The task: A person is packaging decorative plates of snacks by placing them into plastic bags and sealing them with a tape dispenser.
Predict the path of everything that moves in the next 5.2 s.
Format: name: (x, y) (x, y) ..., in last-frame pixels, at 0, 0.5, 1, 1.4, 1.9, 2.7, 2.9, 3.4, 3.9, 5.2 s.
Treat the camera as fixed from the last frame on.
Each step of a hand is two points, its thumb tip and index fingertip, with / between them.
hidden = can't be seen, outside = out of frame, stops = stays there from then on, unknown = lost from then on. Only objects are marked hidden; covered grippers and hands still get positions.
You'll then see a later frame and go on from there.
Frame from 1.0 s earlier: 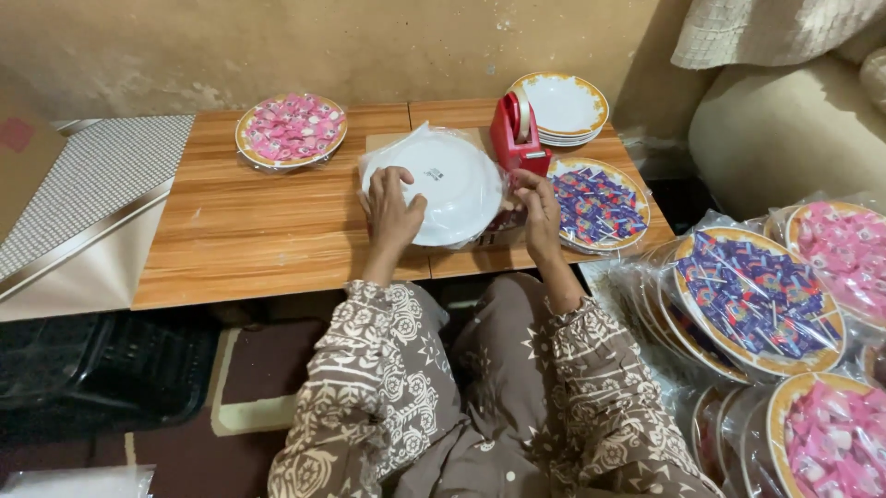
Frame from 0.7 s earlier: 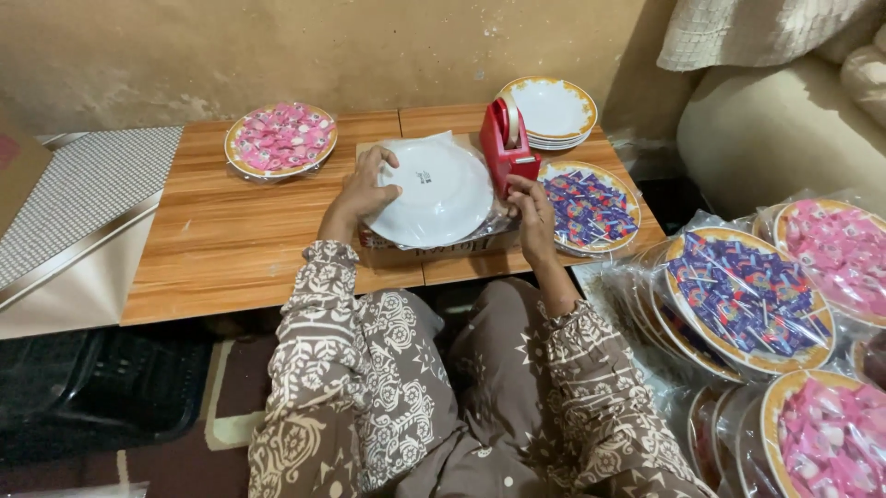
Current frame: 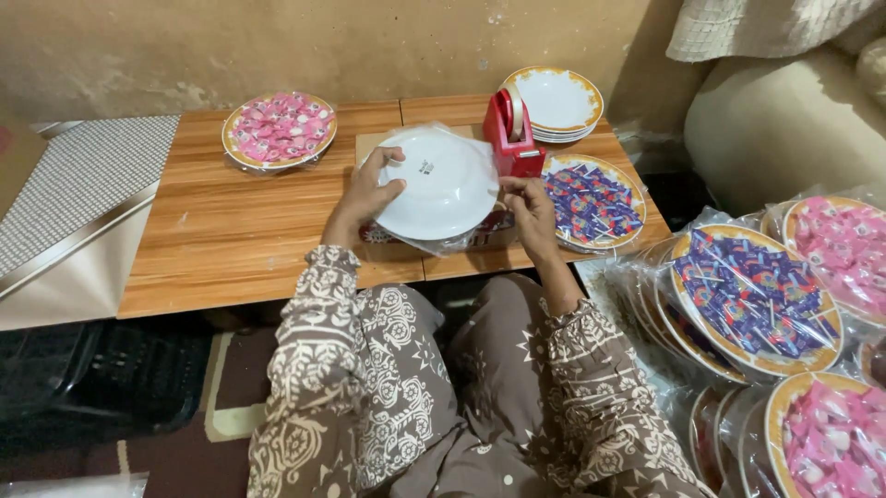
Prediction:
white plate in clear plastic bag: (432, 184) (432, 175) (429, 178) (428, 177) (430, 178) (426, 173) (427, 173) (426, 171) (425, 170) (421, 166)
left hand: (399, 186)/(401, 161) (407, 252)/(434, 219) (437, 229)/(433, 232) (431, 226)/(437, 223) (432, 231)/(433, 226) (433, 209)/(418, 217) (434, 210)/(419, 197) (441, 207)/(432, 181) stops
right hand: (505, 198)/(500, 181) (474, 234)/(462, 201) (448, 230)/(450, 228) (448, 222)/(446, 215) (448, 236)/(446, 226) (449, 210)/(461, 209) (450, 208)/(458, 198) (449, 206)/(445, 181) (511, 147)/(518, 127) (533, 165)/(536, 166)

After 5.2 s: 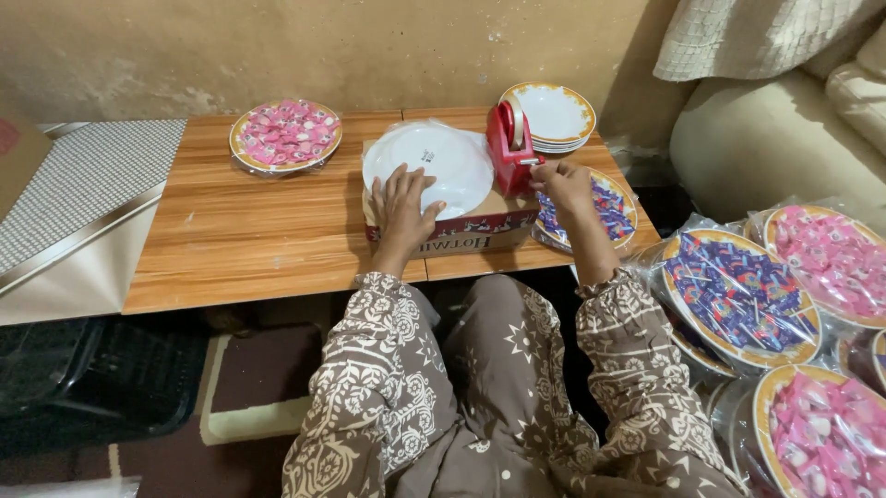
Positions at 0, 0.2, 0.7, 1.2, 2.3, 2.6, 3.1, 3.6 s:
white plate in clear plastic bag: (426, 169) (426, 169) (427, 170) (428, 167) (428, 169) (427, 168) (425, 169) (415, 187)
left hand: (443, 204)/(433, 182) (443, 204)/(433, 182) (443, 206)/(432, 184) (443, 207)/(433, 181) (441, 207)/(433, 182) (439, 207)/(433, 181) (439, 204)/(429, 184) (404, 223)/(427, 191)
right hand: (535, 169)/(537, 171) (532, 167)/(532, 171) (505, 192)/(512, 185) (454, 197)/(468, 172) (451, 204)/(461, 170) (467, 212)/(447, 196) (465, 208)/(466, 169) (460, 224)/(461, 164)

